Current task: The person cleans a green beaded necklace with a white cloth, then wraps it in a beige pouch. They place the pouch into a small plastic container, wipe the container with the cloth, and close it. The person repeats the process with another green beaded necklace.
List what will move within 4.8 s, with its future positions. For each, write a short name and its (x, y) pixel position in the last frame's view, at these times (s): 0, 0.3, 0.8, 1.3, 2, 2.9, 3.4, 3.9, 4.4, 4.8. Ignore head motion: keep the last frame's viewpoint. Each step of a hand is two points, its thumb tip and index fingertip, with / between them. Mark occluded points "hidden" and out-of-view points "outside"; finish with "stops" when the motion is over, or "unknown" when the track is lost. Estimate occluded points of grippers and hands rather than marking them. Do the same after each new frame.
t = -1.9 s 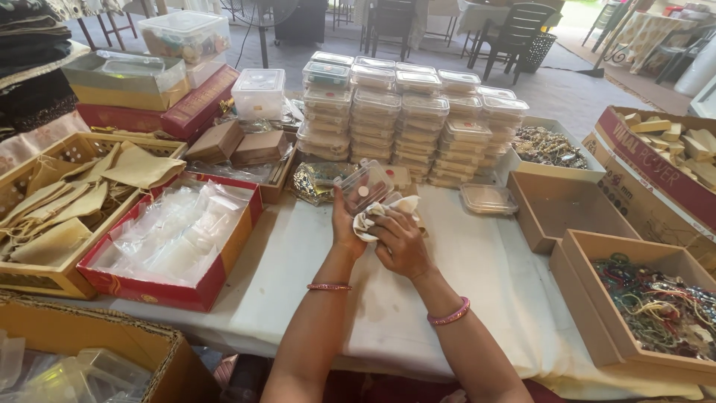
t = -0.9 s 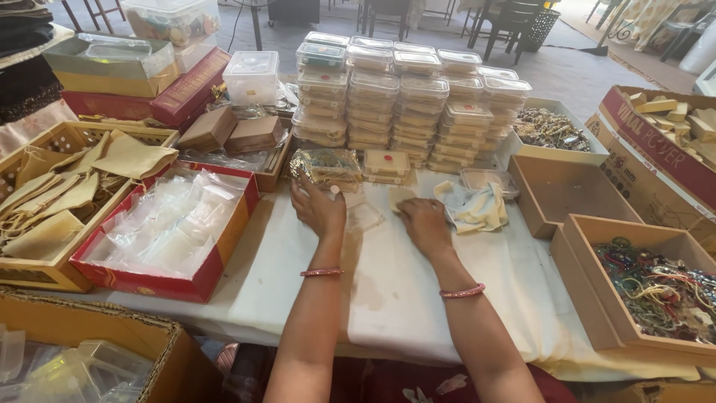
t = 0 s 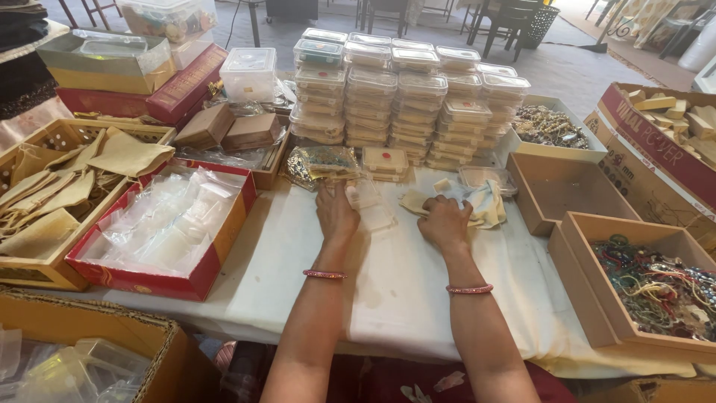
small clear plastic container with red sticker: (371, 207) (376, 208) (374, 204) (373, 216) (374, 210) (384, 230) (383, 224) (384, 222) (389, 155) (391, 148)
beige pouch: (415, 203) (412, 192) (372, 214) (374, 227) (374, 221) (383, 232) (383, 227) (384, 226) (389, 158) hidden
left hand: (348, 210)/(343, 180) (350, 211)/(351, 188) (360, 191)/(356, 190) (368, 224)/(362, 219) (352, 212)/(342, 177) (384, 236)/(376, 210) (379, 250)/(384, 214) (378, 246)/(386, 212) (380, 168)/(377, 146) (383, 159)/(383, 142)
right hand: (426, 216)/(425, 207) (426, 198)/(425, 192) (387, 215)/(383, 210) (385, 233)/(383, 222) (399, 207)/(391, 208) (429, 187)/(424, 200) (395, 207)/(403, 213) (394, 208)/(401, 211) (412, 197)/(413, 196) (408, 200)/(413, 198)

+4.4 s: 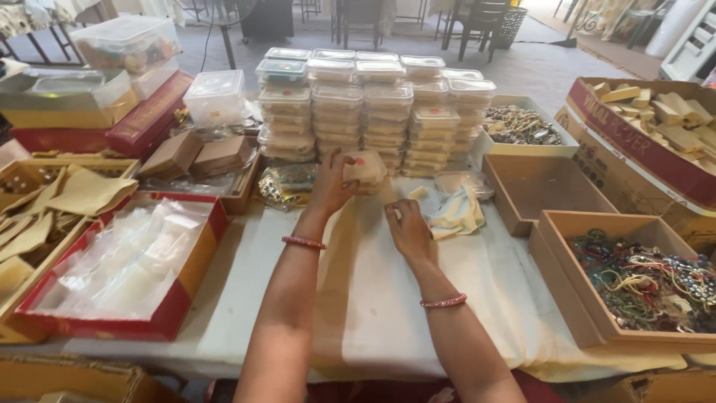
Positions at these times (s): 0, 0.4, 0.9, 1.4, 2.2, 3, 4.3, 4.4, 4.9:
white cloth: (451, 210) (451, 210) (442, 206) (435, 213) (397, 218) (397, 218) (388, 212) (401, 215) (363, 250)
green beaded necklace: hidden hidden hidden hidden hidden (648, 231) (381, 254) (379, 253) (343, 256)
left hand: (356, 181)/(351, 160) (360, 172)/(357, 155) (320, 165)/(316, 137) (139, 194)/(119, 184) (355, 218)/(354, 215) (343, 220)/(344, 217) (359, 256)/(348, 246) (354, 251)/(347, 245) (348, 247)/(339, 235)
right hand: (389, 207)/(391, 207) (385, 211)/(391, 208) (427, 217)/(422, 215) (403, 223)/(411, 220) (523, 205)/(524, 201) (698, 216)/(679, 209) (388, 222)/(398, 210) (402, 213)/(411, 208) (371, 257)/(358, 244)

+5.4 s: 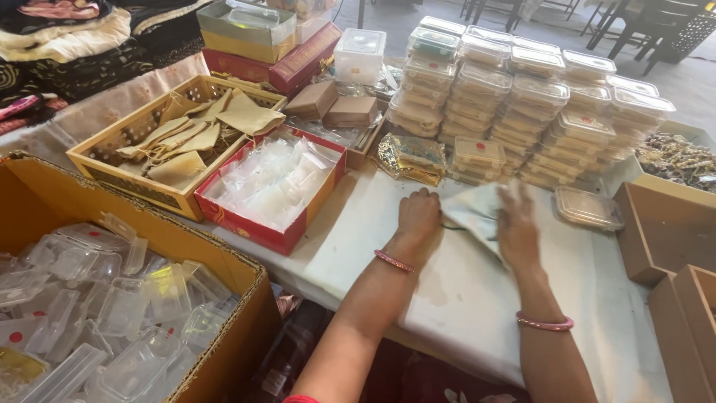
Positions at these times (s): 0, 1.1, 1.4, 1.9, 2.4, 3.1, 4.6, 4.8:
white cloth: (478, 213) (518, 215) (511, 201) (572, 221) (541, 214) (514, 204) (523, 216) (542, 210)
green beaded necklace: hidden (468, 226) (486, 234) (499, 220) (484, 224) stops
left hand: (440, 215)/(437, 206) (438, 208)/(431, 196) (471, 231)/(465, 219) (445, 206)/(448, 196) (448, 212)/(452, 209) (469, 241)/(462, 237) (442, 213)/(438, 209) (448, 215)/(440, 210)
right hand: (500, 212)/(500, 188) (512, 233)/(503, 220) (514, 223)/(508, 204) (550, 226)/(549, 220) (545, 223)/(538, 216) (510, 223)/(500, 209) (525, 230)/(533, 221) (533, 218)/(540, 205)

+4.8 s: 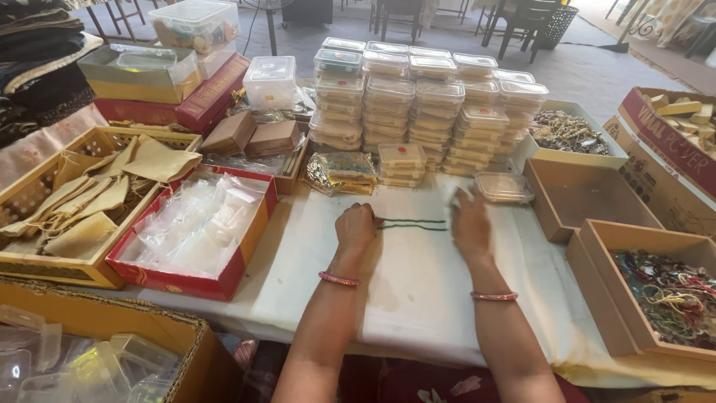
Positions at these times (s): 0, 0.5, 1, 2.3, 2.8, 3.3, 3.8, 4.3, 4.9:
white cloth: (459, 197) (460, 208) (425, 210) (409, 221) (419, 196) (434, 194) (443, 194) (438, 194) (434, 196)
green beaded necklace: (412, 224) (416, 221) (397, 220) (432, 219) (422, 218) (411, 217) (411, 209) (410, 217) (411, 222)
left hand: (380, 221)/(371, 217) (380, 220)/(368, 214) (381, 219)/(372, 215) (399, 215)/(400, 209) (407, 221)/(405, 208) (401, 210)/(399, 202) stops
right hand: (453, 206)/(456, 193) (459, 221)/(461, 217) (430, 226)/(428, 217) (416, 225)/(411, 209) (426, 209)/(420, 194) (445, 201)/(439, 187) (454, 204)/(450, 187) (447, 201)/(444, 188) (447, 202)/(443, 188)

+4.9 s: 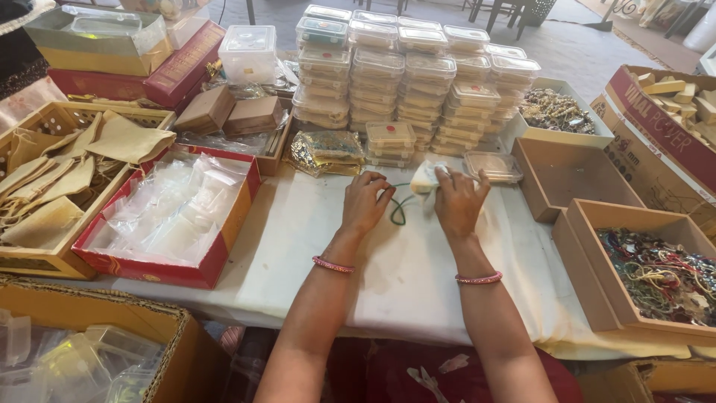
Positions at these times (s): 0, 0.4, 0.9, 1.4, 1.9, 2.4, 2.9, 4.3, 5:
white cloth: (426, 177) (402, 188) (422, 178) (417, 183) (410, 185) (405, 188) (410, 185) (426, 172) (440, 175)
left hand: (393, 192)/(390, 189) (394, 207)/(391, 179) (394, 190)/(388, 187) (395, 195)/(393, 190) (394, 199)/(393, 191) (394, 203)/(392, 192) (400, 197)/(403, 186) (382, 213)/(377, 202) (378, 211)/(370, 201)
right hand: (439, 184)/(435, 169) (414, 193)/(407, 178) (436, 185)/(434, 169) (432, 187)/(426, 172) (425, 189)/(420, 174) (418, 190)/(412, 176) (421, 191)/(416, 175) (438, 191)/(431, 166) (436, 193)/(435, 170)

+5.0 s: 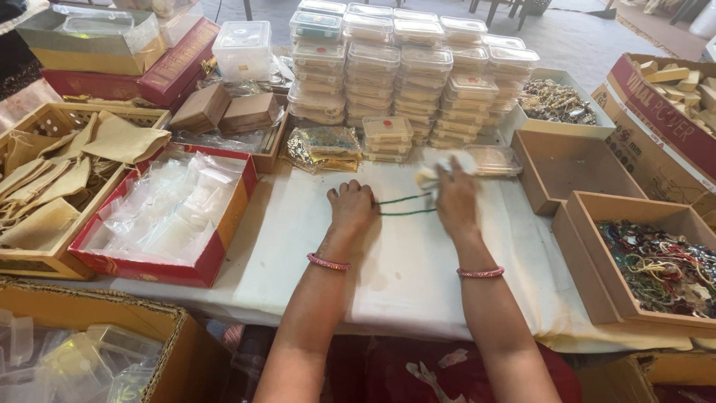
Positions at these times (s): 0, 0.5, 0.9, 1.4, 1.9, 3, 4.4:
white cloth: (441, 171) (418, 181) (397, 179) (416, 197) (458, 178) (456, 180) (409, 202)
green beaded necklace: (405, 206) (399, 205) (421, 205) (392, 187) (410, 191) (400, 203) (386, 181)
left hand: (378, 209)/(370, 199) (371, 201)/(368, 198) (379, 193)/(376, 187) (378, 185)/(374, 179) (371, 187)/(368, 180) (367, 193)/(367, 187) (367, 177)/(365, 173)
right hand: (437, 190)/(436, 166) (420, 196)/(425, 185) (404, 188)/(411, 175) (423, 196)/(424, 185) (458, 176)/(468, 171) (463, 174)/(474, 164) (417, 195)/(413, 183)

